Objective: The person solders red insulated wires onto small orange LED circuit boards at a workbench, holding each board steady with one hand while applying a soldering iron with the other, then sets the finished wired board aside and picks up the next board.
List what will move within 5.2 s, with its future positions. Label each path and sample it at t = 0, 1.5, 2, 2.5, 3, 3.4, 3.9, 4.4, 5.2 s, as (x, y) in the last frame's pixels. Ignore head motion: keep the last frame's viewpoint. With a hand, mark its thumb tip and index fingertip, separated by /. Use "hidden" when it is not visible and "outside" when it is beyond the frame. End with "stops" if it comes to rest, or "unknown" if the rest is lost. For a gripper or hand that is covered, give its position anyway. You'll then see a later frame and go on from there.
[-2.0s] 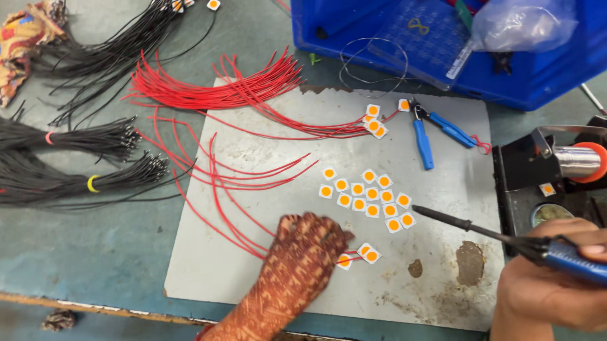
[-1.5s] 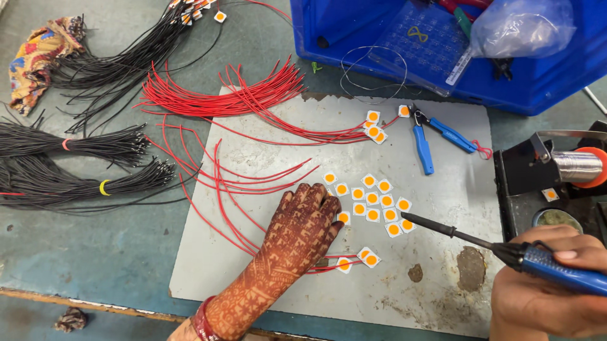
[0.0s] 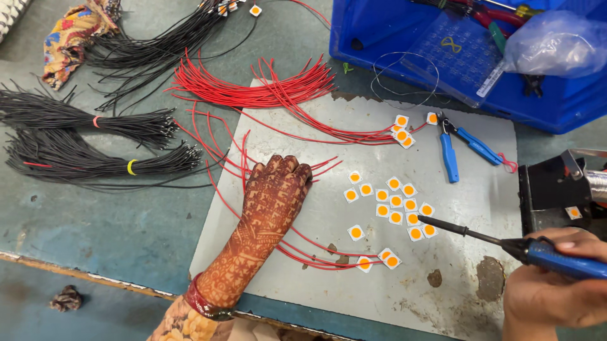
blue soldering iron: (531, 251) (455, 248) (445, 251) (443, 253) (442, 254) (438, 255) (416, 256) (416, 242) (518, 235)
red wire: (261, 174) (277, 217) (277, 220) (278, 220) (279, 220) (280, 219) (283, 217) (284, 211) (275, 212)
left hand: (306, 184)/(301, 178) (339, 247)/(349, 229) (341, 246)/(350, 227) (340, 247)/(351, 227) (341, 247)/(353, 226) (342, 246)/(352, 226) (347, 244)/(354, 227) (348, 236)/(356, 222) (337, 245)/(351, 226)
right hand: (603, 295)/(558, 261) (468, 278)/(454, 229) (452, 280)/(444, 230) (450, 282)/(440, 232) (451, 282)/(441, 232) (445, 281)/(436, 234) (401, 276)/(406, 235) (399, 260)/(406, 225) (582, 274)/(575, 245)

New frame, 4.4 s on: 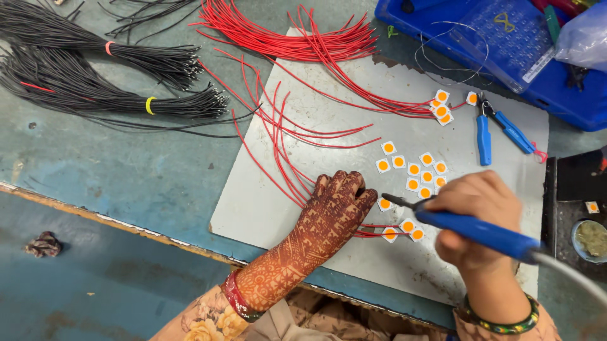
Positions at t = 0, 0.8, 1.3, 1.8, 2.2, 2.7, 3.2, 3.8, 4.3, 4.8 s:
blue soldering iron: (448, 220) (531, 226) (531, 245) (546, 242) (594, 259) (605, 261) outside (601, 241) (590, 231) (581, 228)
orange LED board: (385, 203) (389, 205) (403, 229) (421, 231) stops
orange LED board: hidden hidden hidden hidden hidden hidden hidden (378, 209) (366, 205) (358, 201)
red wire: (301, 177) (291, 177) (288, 194) (290, 197) (290, 197) (290, 197) (290, 197) (290, 197) hidden hidden
left hand: (359, 210)/(369, 197) (347, 218)/(364, 201) (345, 238)/(351, 225) (389, 210)/(407, 193) (374, 216)/(402, 209) (386, 214)/(400, 203) (402, 214)/(407, 188) (380, 217)/(377, 193) (361, 218)/(363, 197) (339, 193)/(336, 180)
right hand: (433, 235)/(434, 203) (592, 267)/(584, 241) outside/(568, 252) outside/(583, 256) outside outside/(588, 271) outside/(601, 264) outside/(576, 257) outside/(568, 252) outside/(559, 250)

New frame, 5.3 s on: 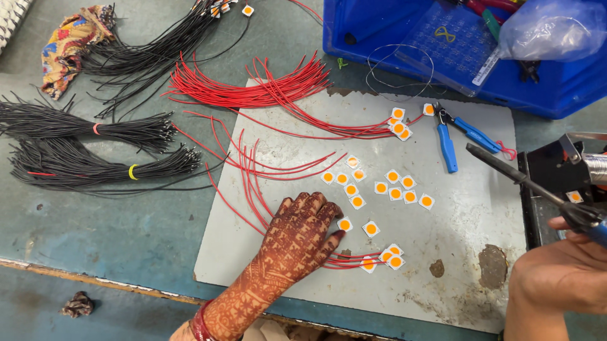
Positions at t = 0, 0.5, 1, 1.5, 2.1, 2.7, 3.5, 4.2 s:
blue soldering iron: (579, 216) (576, 220) (579, 220) (576, 223) (559, 226) (524, 235) (435, 262) (430, 257)
orange LED board: (344, 224) (342, 228) (357, 238) stops
red wire: (277, 170) (277, 170) (277, 170) (277, 170) (279, 168) (273, 198) (279, 206) (282, 205)
left hand: (337, 239)/(336, 217) (336, 233)/(335, 216) (350, 241)/(355, 224) (335, 217)/(344, 201) (340, 160)/(337, 150) (340, 223)/(344, 214) (343, 239)/(351, 229) (345, 239)/(354, 226)
right hand: outside/(562, 243) outside/(562, 243) outside/(565, 244) outside/(566, 246) outside/(577, 244) outside/(568, 227) (429, 278)/(432, 238) (425, 277)/(428, 234)

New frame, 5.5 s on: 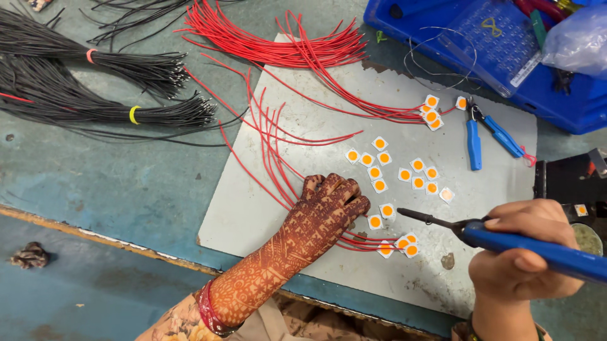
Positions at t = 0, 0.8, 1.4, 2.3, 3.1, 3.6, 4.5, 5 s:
blue soldering iron: (493, 238) (508, 231) (498, 223) (454, 224) (443, 225) (444, 225) (439, 228) (437, 233)
orange LED board: (375, 222) (391, 233) stops
orange LED board: (387, 210) (383, 212) (369, 206) stops
red wire: (294, 172) (302, 204) (302, 204) hidden hidden hidden hidden hidden
red wire: (302, 143) (302, 143) (283, 136) (289, 164) stops
left hand: (351, 223)/(363, 207) (363, 227)/(370, 209) (318, 140)/(318, 130) (333, 206)/(350, 202) (338, 203)/(352, 200) (338, 202)/(354, 200) (343, 207)/(355, 201) (342, 206)/(355, 200)
right hand: (523, 261)/(515, 224) (576, 267)/(553, 239) (555, 252)/(525, 226) (450, 236)/(446, 204) (433, 235)/(435, 204) (440, 236)/(441, 206) (433, 241)/(435, 208) (428, 245)/(435, 212)

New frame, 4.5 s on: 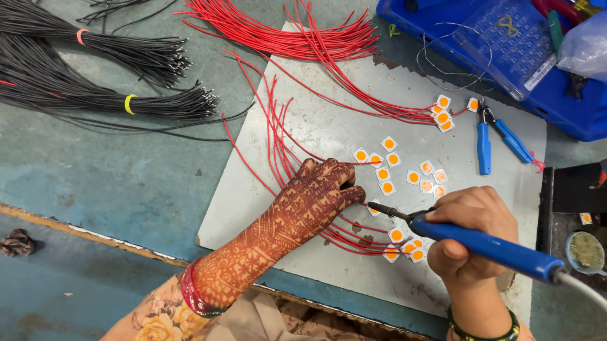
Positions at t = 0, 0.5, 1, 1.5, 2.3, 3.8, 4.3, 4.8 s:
blue soldering iron: (448, 233) (446, 238) (496, 228) (534, 216) (522, 217) (449, 239) (445, 240) (441, 238)
orange LED board: (375, 208) (375, 208) (378, 211) (388, 232) stops
orange LED board: (387, 188) (387, 188) (387, 188) (383, 186) (364, 206) stops
red wire: (296, 163) (295, 163) (298, 162) (294, 182) (294, 182) hidden hidden hidden
red wire: (308, 152) (308, 152) (308, 152) (308, 152) (308, 152) (294, 181) stops
left hand: (345, 205)/(357, 199) (344, 204)/(356, 199) (345, 210)/(357, 204) (349, 197)/(367, 179) (349, 203)/(345, 189) (328, 218)/(351, 198) (329, 224)/(351, 200) (333, 219)/(350, 202)
right hand: (443, 247)/(443, 211) (438, 251)/(443, 216) (556, 268)/(535, 224) (601, 257)/(566, 221) (594, 252)/(555, 215) (432, 255)/(432, 212) stops

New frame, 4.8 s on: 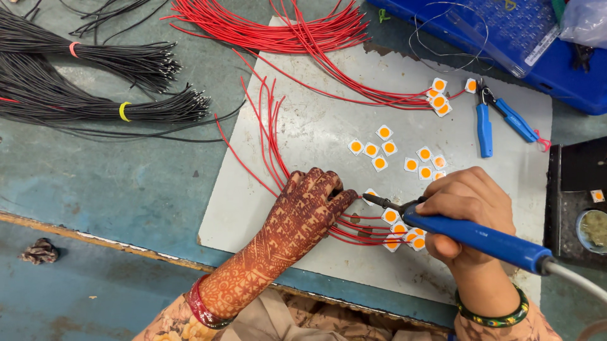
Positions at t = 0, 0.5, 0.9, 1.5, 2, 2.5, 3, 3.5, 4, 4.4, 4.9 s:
blue soldering iron: (441, 225) (431, 226) (466, 215) (579, 225) (602, 226) (595, 229) (534, 208) (536, 205) (547, 207) (557, 205) (577, 218)
orange LED board: (370, 197) (370, 197) (371, 196) (389, 212) (411, 226) stops
orange LED board: hidden hidden (411, 164) (411, 164) (429, 174) (374, 177) stops
red wire: (289, 178) (289, 181) (289, 181) (303, 193) (314, 207) stops
small bunch of red wires: hidden hidden hidden hidden hidden hidden (254, 41) (254, 41) (261, 27) outside (286, 131)
left hand: (336, 213)/(352, 194) (341, 212)/(352, 196) (340, 211)/(353, 194) (346, 233)/(359, 215) (395, 192)/(417, 176) (329, 167)/(352, 158) (300, 96)/(306, 63) (308, 86)/(309, 72) (286, 30)/(285, 26) outside (320, 137)/(326, 117)
right hand: (430, 243)/(430, 201) (408, 240)/(415, 204) (481, 241)/(470, 194) outside/(586, 245) outside/(606, 249) outside/(599, 236) (542, 203)/(507, 204) (549, 219)/(557, 216) (553, 227)/(562, 228) (566, 228)/(575, 223) (595, 251)/(584, 229)

